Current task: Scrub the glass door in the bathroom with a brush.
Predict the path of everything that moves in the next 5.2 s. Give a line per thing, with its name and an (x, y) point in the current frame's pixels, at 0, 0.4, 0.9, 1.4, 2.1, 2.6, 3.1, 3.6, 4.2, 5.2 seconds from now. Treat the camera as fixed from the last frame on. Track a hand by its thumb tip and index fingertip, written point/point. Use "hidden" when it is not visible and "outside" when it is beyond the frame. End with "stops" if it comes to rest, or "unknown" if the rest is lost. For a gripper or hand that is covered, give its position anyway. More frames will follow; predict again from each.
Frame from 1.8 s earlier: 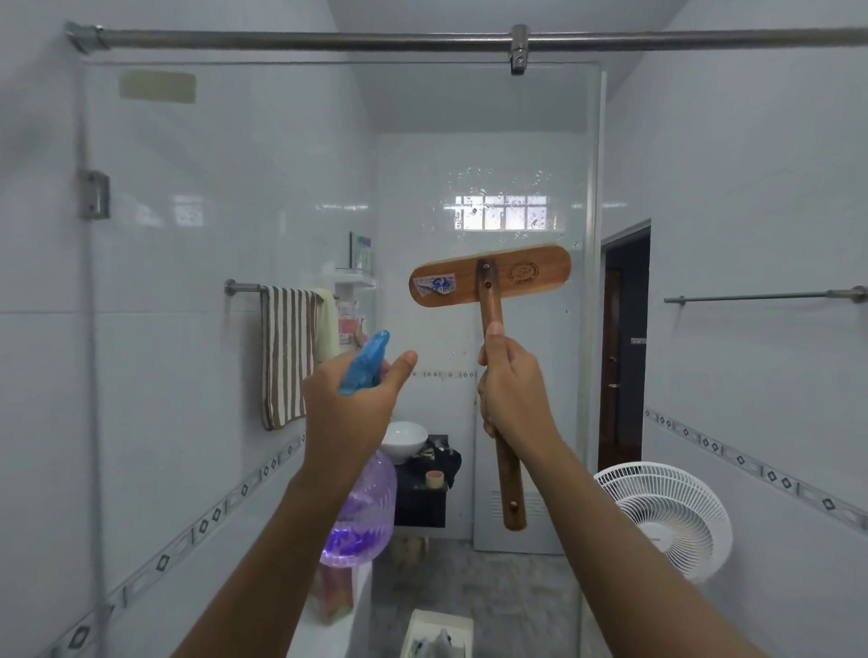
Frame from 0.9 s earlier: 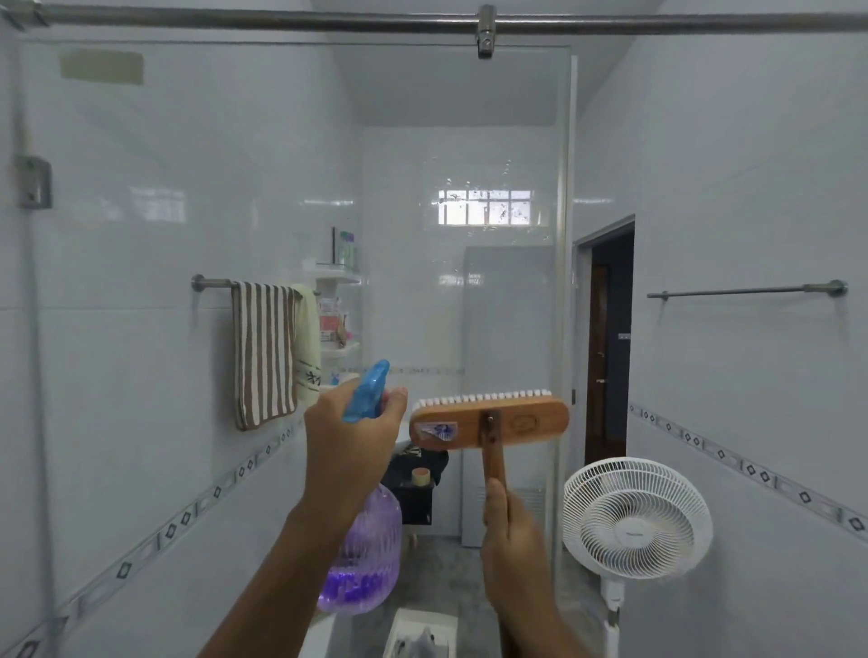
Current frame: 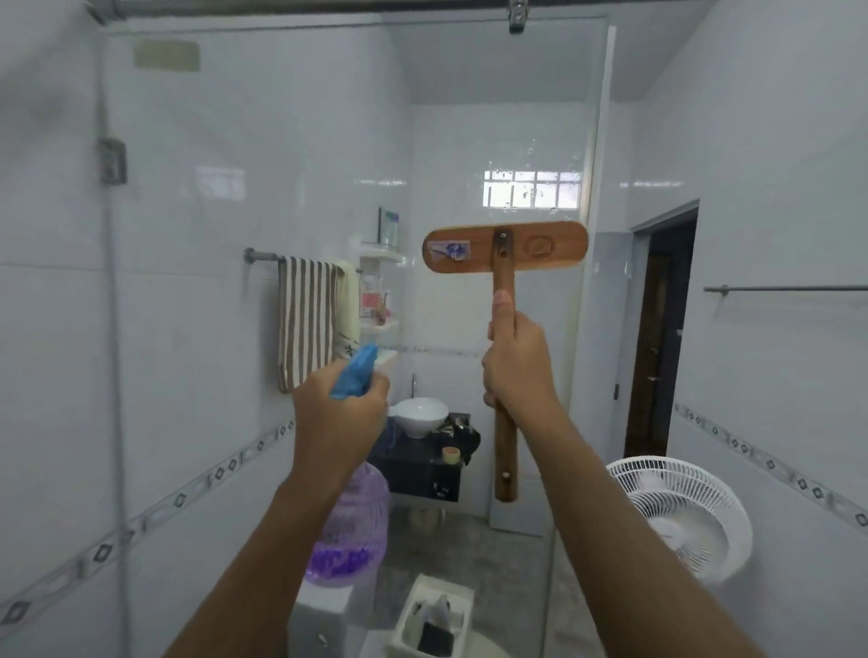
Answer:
wooden scrub brush: (503, 285) (425, 340) (394, 235) (369, 228) (329, 355) (337, 390) (275, 335) (250, 246) (221, 223) (173, 374)
purple spray bottle with blue nozzle: (354, 499) (280, 455) (222, 428) (208, 430) (188, 453) (187, 452) (133, 453) (82, 447) (66, 432) (24, 453)
left hand: (381, 365)/(373, 376) (312, 327)/(303, 343) (283, 311)/(263, 331) (281, 310)/(259, 327) (245, 326)/(233, 336) (231, 318)/(227, 333) (148, 313)/(174, 332) (137, 313)/(138, 330) (133, 300)/(129, 323) (80, 314)/(66, 329)
right hand: (499, 294)/(483, 336) (420, 352)/(408, 389) (394, 236)/(386, 286) (370, 227)/(362, 275) (324, 361)/(309, 402) (328, 399)/(315, 440) (274, 339)/(261, 378) (250, 245)/(242, 291) (223, 223)/(218, 265) (159, 385)/(143, 414)

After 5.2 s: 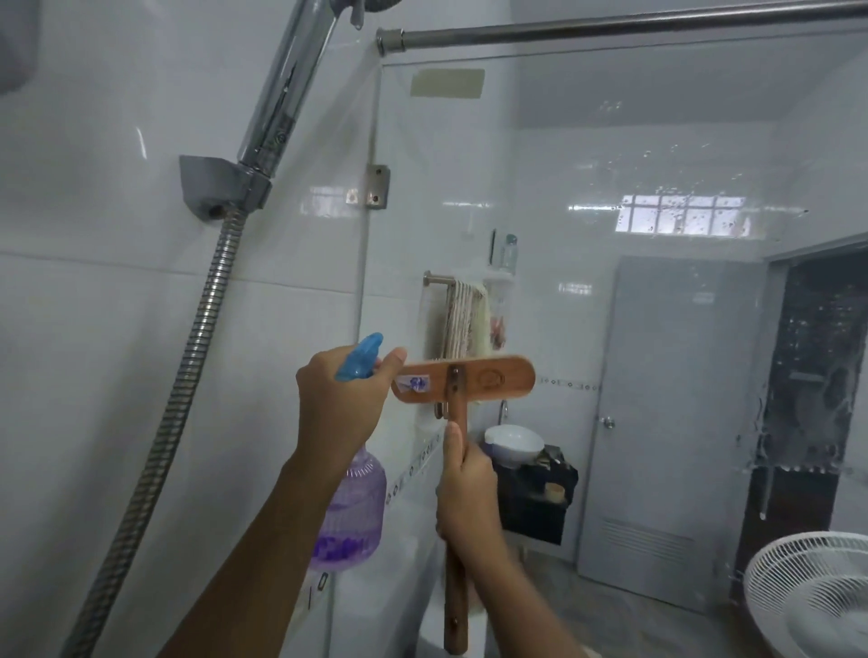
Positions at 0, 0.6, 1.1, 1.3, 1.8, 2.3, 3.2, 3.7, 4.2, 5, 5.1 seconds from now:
wooden scrub brush: (457, 411) (433, 415) (525, 278) (522, 294) (476, 362) (449, 435) (428, 555) (442, 592) (572, 426) (598, 426) (598, 427)
purple spray bottle with blue nozzle: (354, 491) (327, 504) (364, 524) (368, 534) (340, 614) outside outside outside outside (459, 657) (455, 655)
left hand: (398, 345)/(379, 360) (371, 352)/(356, 375) (418, 378)/(402, 401) (420, 389)/(406, 407) (405, 463)/(385, 486) (368, 513)/(356, 528) (352, 539)/(349, 550) (375, 532)/(371, 530) (448, 506)/(448, 520) (522, 497)/(501, 514) (521, 492)/(496, 512)
right hand: (448, 423)/(425, 451) (424, 427)/(405, 460) (523, 281)/(508, 324) (521, 302)/(503, 346) (471, 370)/(451, 403) (442, 454)/(421, 483) (417, 579)/(399, 604) (436, 621)/(417, 645) (567, 437)/(546, 473) (599, 437)/(571, 466) (600, 436)/(572, 459)

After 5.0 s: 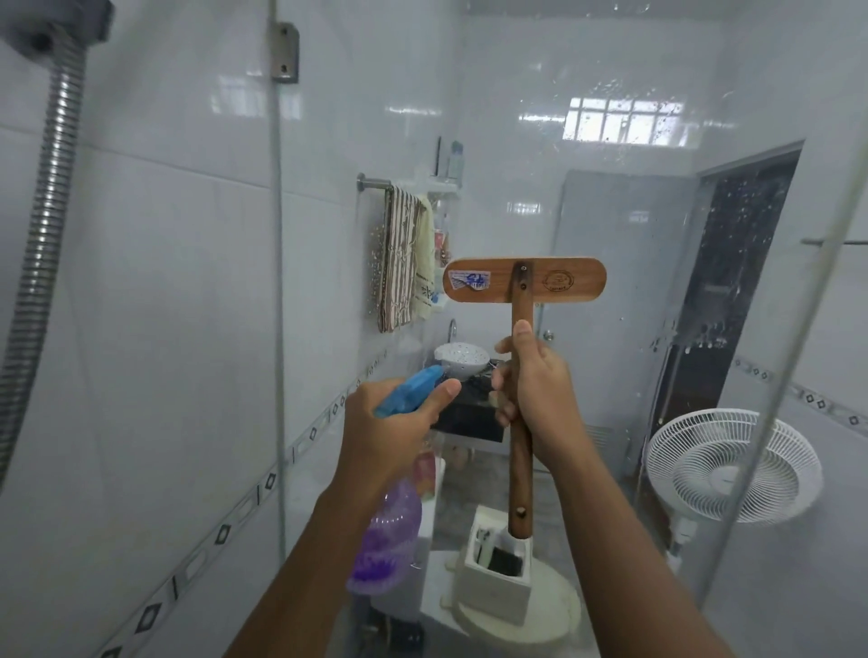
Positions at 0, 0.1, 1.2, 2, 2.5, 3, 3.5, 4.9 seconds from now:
wooden scrub brush: (522, 312) (523, 313) (514, 329) (504, 425) (532, 298) (580, 359) (724, 319) (658, 424)
purple spray bottle with blue nozzle: (391, 516) (386, 513) (402, 552) (395, 555) (406, 545) (433, 547) (555, 535) (627, 558)
left hand: (449, 379)/(431, 397) (447, 373)/(426, 395) (429, 407)/(425, 439) (419, 413)/(418, 440) (430, 405)/(426, 433) (462, 407)/(461, 436) (590, 419)/(582, 433) (654, 421)/(628, 435)
right hand: (523, 322)/(497, 351) (523, 321)/(498, 345) (508, 334)/(491, 371) (499, 439)/(478, 462) (526, 305)/(509, 345) (575, 366)/(555, 399) (726, 317)/(708, 365) (659, 438)/(628, 462)

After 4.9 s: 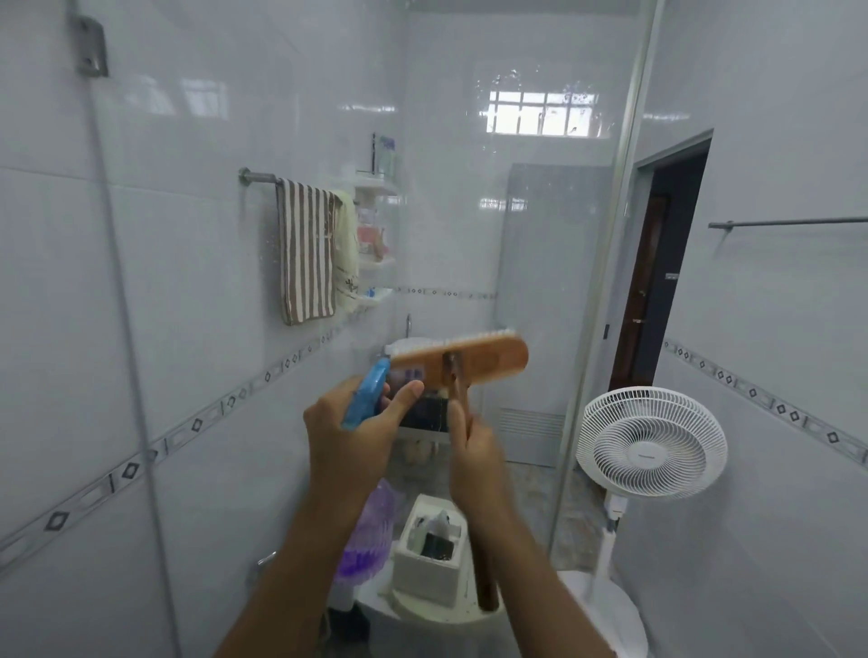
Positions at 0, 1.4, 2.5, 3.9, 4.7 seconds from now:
wooden scrub brush: (457, 393) (510, 467) (562, 341) (490, 351) (394, 459)
purple spray bottle with blue nozzle: (370, 513) (420, 535) (449, 547) (361, 556) (293, 549)
left hand: (416, 387)/(394, 401) (458, 417)/(443, 420) (516, 426)/(500, 437) (386, 429)/(377, 442) (324, 431)/(317, 445)
right hand: (450, 405)/(434, 431) (506, 478)/(486, 500) (559, 345)/(550, 390) (480, 360)/(463, 392) (388, 472)/(370, 499)

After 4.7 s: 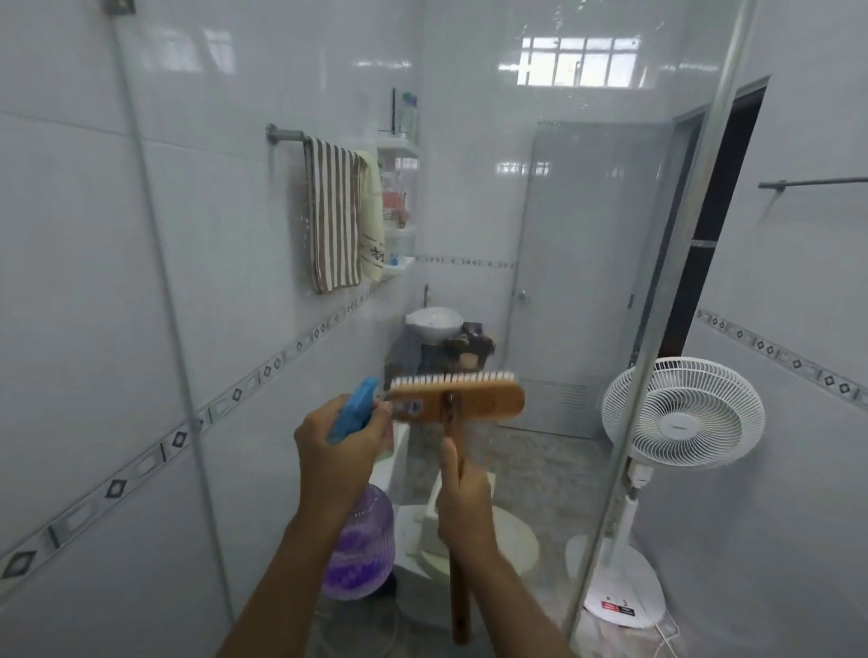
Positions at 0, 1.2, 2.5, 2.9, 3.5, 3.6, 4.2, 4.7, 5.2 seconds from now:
wooden scrub brush: (453, 431) (460, 320) (403, 257) (439, 179) (393, 338) (391, 320) (370, 409) (340, 612) outside
purple spray bottle with blue nozzle: (362, 521) (319, 523) (271, 429) (289, 392) (284, 397) (278, 401) (280, 463) outside outside
left hand: (385, 402)/(378, 417) (386, 420)/(372, 426) (322, 303)/(309, 313) (341, 258)/(331, 273) (324, 269)/(312, 281) (318, 273)/(306, 281) (294, 337)/(289, 357) (262, 607)/(257, 607) outside
right hand: (447, 444)/(429, 471) (453, 326)/(440, 368) (392, 261)/(382, 306) (431, 176)/(425, 232) (377, 343)/(372, 378) (373, 325)/(366, 363) (362, 421)/(348, 445) (341, 621)/outside outside

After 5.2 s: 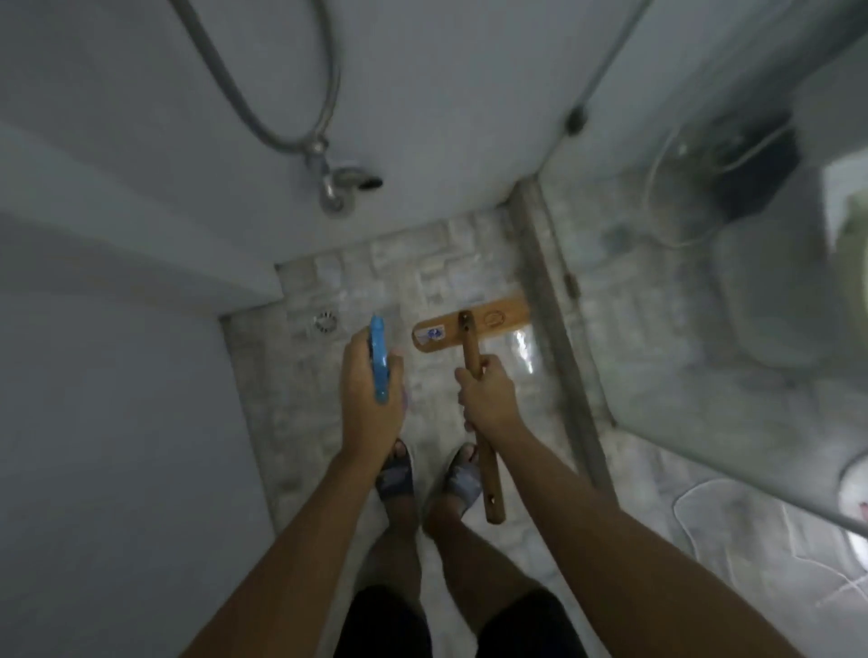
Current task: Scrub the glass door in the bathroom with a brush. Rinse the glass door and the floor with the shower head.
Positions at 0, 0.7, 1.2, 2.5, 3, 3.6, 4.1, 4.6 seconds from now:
wooden scrub brush: (471, 350) (419, 350) (409, 361) hidden hidden hidden hidden hidden
purple spray bottle with blue nozzle: (380, 364) (373, 375) (370, 382) hidden hidden hidden hidden hidden
left hand: (393, 350)/(388, 344) (376, 368)/(362, 354) (384, 391)/(364, 374) unknown
right hand: (463, 373)/(466, 374) (416, 358)/(417, 363) (409, 379)/(412, 375) unknown

